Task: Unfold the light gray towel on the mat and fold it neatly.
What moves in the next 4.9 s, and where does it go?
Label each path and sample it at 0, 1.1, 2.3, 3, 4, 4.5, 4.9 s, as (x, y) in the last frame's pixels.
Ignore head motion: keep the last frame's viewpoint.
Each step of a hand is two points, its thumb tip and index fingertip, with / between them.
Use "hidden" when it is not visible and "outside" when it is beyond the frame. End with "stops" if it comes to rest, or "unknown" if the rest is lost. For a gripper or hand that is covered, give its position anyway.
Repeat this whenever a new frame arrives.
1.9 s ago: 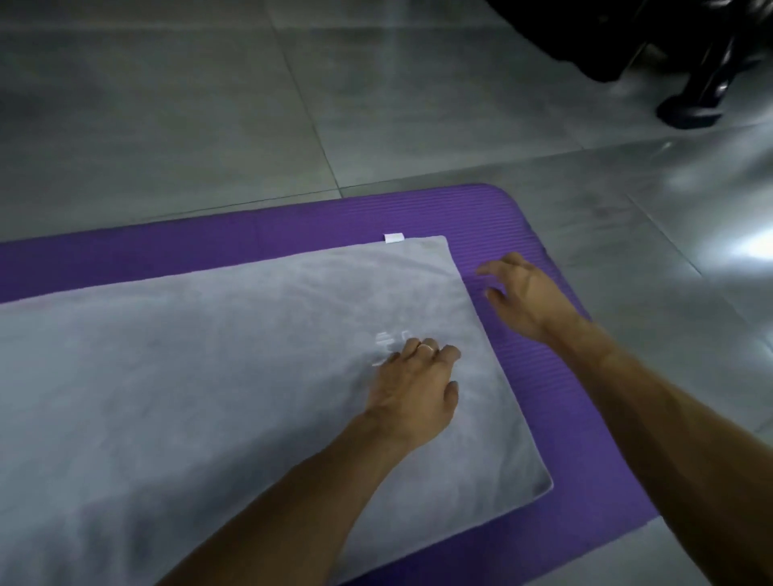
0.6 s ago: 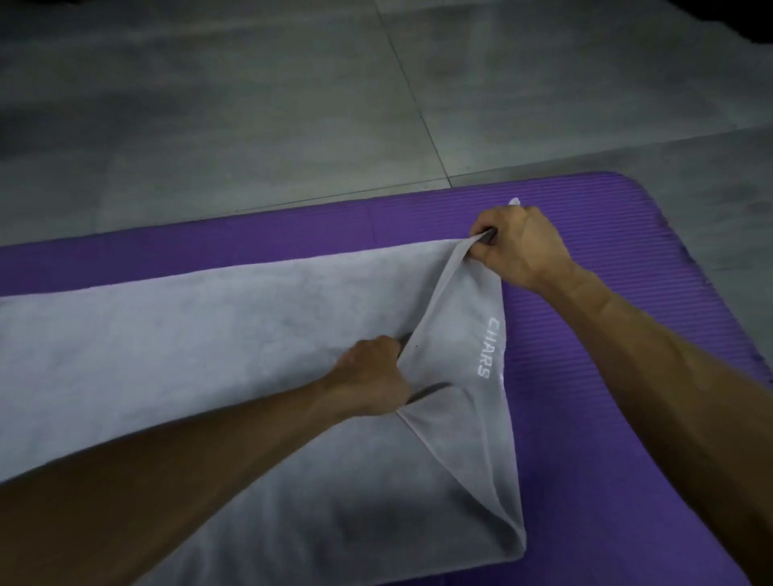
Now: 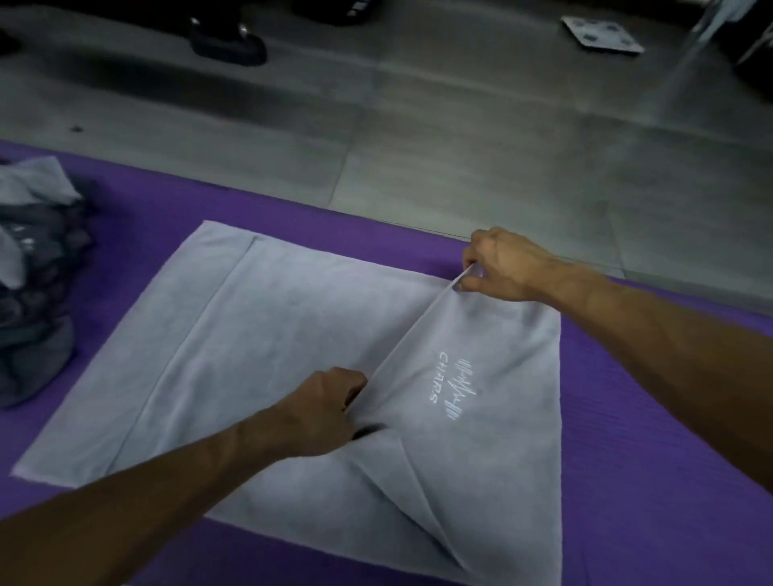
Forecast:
light gray towel: (338, 356) (307, 381) (302, 385) (270, 383) (278, 364) (301, 378) (283, 378)
left hand: (368, 422)/(359, 413) (56, 437)/(80, 380) (254, 374)/(258, 338) (397, 400)/(373, 359) (354, 411)/(361, 417) (370, 409)/(371, 421) (206, 383)/(210, 396)
right hand: (455, 285)/(471, 278) (190, 246)/(193, 229) (288, 292)/(292, 266) (423, 316)/(422, 284) (435, 317)/(427, 318) (470, 296)/(461, 286) (314, 241)/(310, 241)

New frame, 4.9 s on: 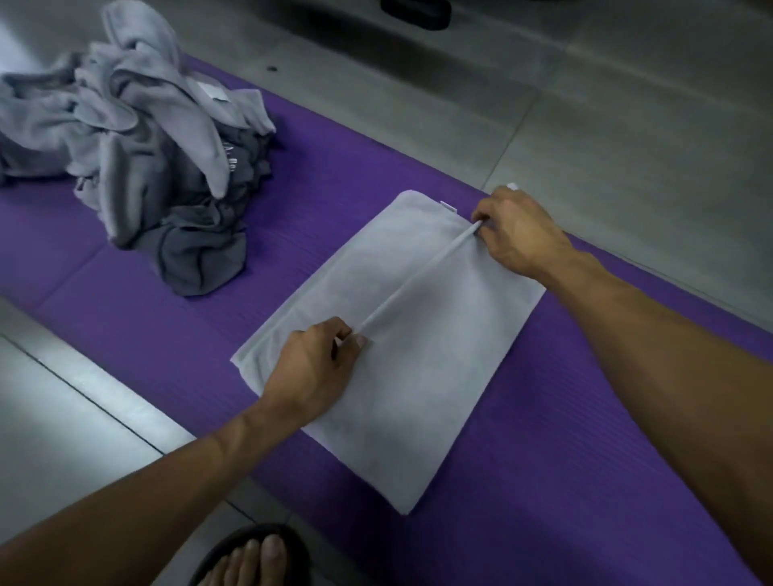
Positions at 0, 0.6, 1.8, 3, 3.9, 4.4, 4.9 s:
light gray towel: (399, 344) (380, 328) (380, 307) (451, 319) (451, 344) (453, 341) (458, 344)
left hand: (360, 329)/(356, 341) (288, 303)/(281, 300) (423, 348)/(414, 311) (417, 365)/(418, 356) (393, 306)/(394, 299) (419, 348)/(422, 316) (423, 352)/(417, 301)
right hand: (483, 220)/(476, 220) (394, 210)/(385, 203) (454, 271)/(462, 243) (509, 395)/(498, 359) (526, 304)/(519, 294) (481, 308)/(482, 285) (548, 309)/(569, 283)

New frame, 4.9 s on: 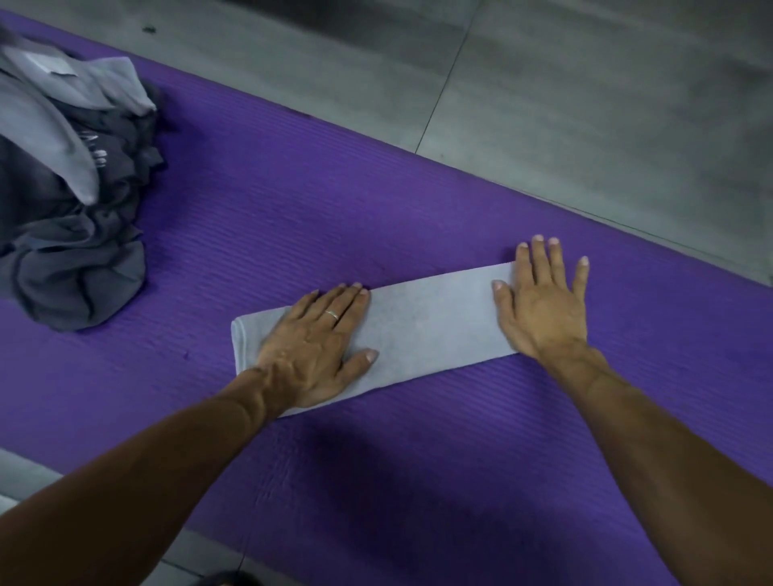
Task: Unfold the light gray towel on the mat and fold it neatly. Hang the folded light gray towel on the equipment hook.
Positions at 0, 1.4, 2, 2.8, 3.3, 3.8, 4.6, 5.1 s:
light gray towel: (411, 332) (447, 342) (491, 349) (477, 353) (486, 351) (505, 330) hidden hidden
left hand: (371, 349)/(359, 292) (408, 273)/(436, 299) (459, 369)/(433, 331) (450, 417)/(478, 381) (449, 438)/(478, 381) (495, 363)/(493, 326) unknown
right hand: (500, 280)/(519, 247) (478, 328)/(476, 304) (548, 292)/(559, 283) (491, 340)/(478, 291) (548, 345)/(541, 301) (527, 347)/(523, 311) unknown

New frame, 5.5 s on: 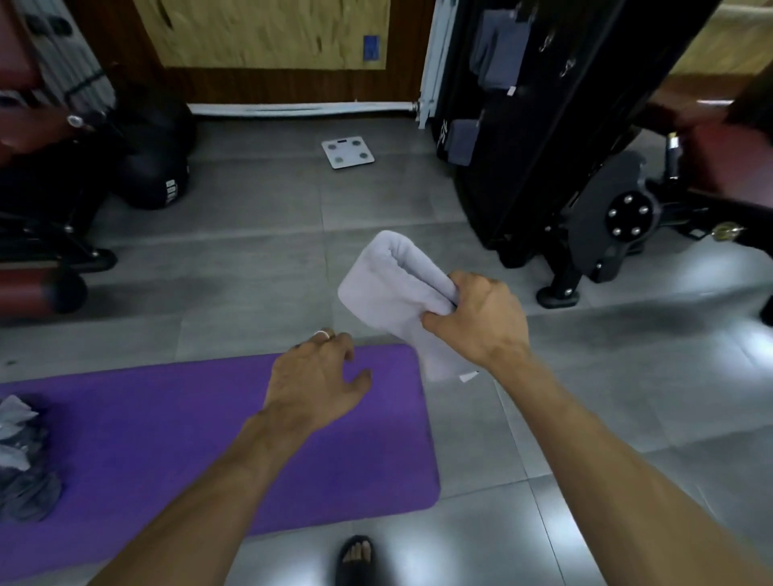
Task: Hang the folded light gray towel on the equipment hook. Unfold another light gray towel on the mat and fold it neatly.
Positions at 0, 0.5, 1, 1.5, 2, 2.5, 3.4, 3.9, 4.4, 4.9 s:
light gray towel: (401, 296) (523, 159) (538, 80) (511, 35) (517, 25) (522, 39) (522, 65) stops
left hand: (371, 364)/(353, 352) (500, 235)/(478, 232) (517, 128)/(499, 128) (506, 38)/(481, 25) (523, 13)/(516, 13) (524, 31)/(526, 36) (538, 44)/(538, 59) (535, 54)/(539, 62) (529, 35)/(531, 39) (508, 20)/(502, 21)
right hand: (428, 309)/(449, 303) (545, 168)/(557, 163) (556, 85)/(564, 81) (524, 37)/(529, 31) (521, 14)/(521, 9) (542, 27)/(539, 26) (544, 64)/(543, 69) (538, 58)/(536, 63) (544, 37)/(545, 39) (522, 3)/(522, 2)

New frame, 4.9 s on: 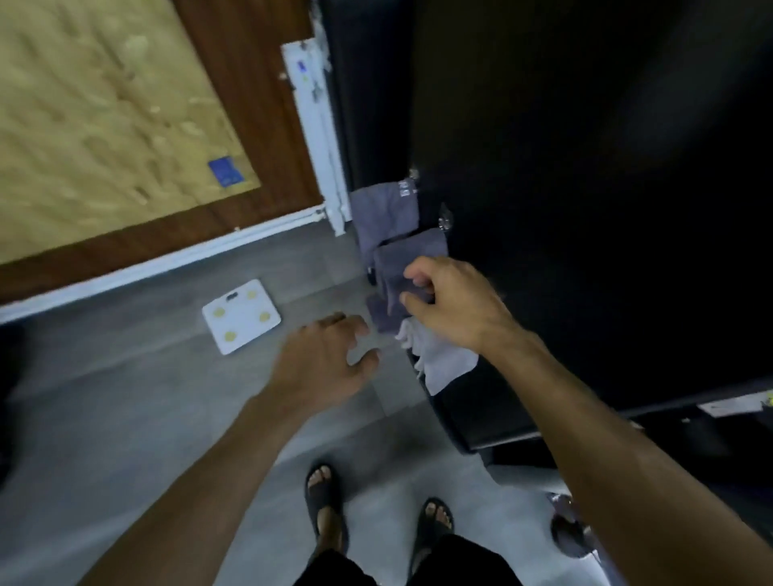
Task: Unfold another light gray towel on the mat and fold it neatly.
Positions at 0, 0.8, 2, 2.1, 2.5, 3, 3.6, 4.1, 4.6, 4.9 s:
left hand: (379, 348)/(368, 330) outside unknown
right hand: (404, 293)/(407, 274) outside unknown

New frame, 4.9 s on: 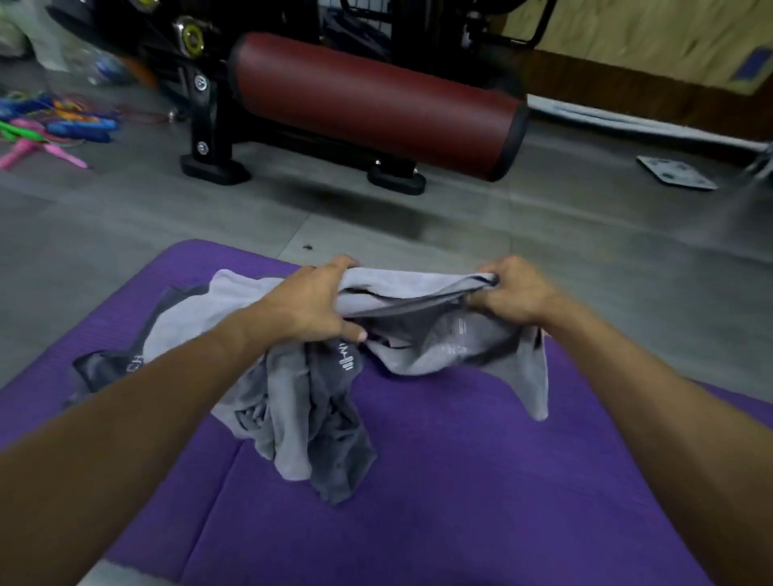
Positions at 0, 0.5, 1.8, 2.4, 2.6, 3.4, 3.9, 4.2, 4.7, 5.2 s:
light gray towel: (411, 314) (649, 351) (735, 553) (713, 546) (669, 569) (575, 526) (594, 526) (584, 523) (598, 508) (658, 482)
left hand: (368, 333)/(357, 269) (570, 309)/(583, 312) (735, 581)/(702, 548) (592, 468)/(581, 461) (539, 501)/(519, 496) (445, 516)/(421, 520) (543, 457)/(520, 441) (579, 413)/(577, 384) (654, 430)/(653, 409) outside
right hand: (472, 299)/(477, 302) outside outside (625, 440)/(639, 442) (585, 479)/(579, 473) (497, 378)/(491, 360) (630, 428)/(627, 410) (666, 459)/(653, 439) outside outside

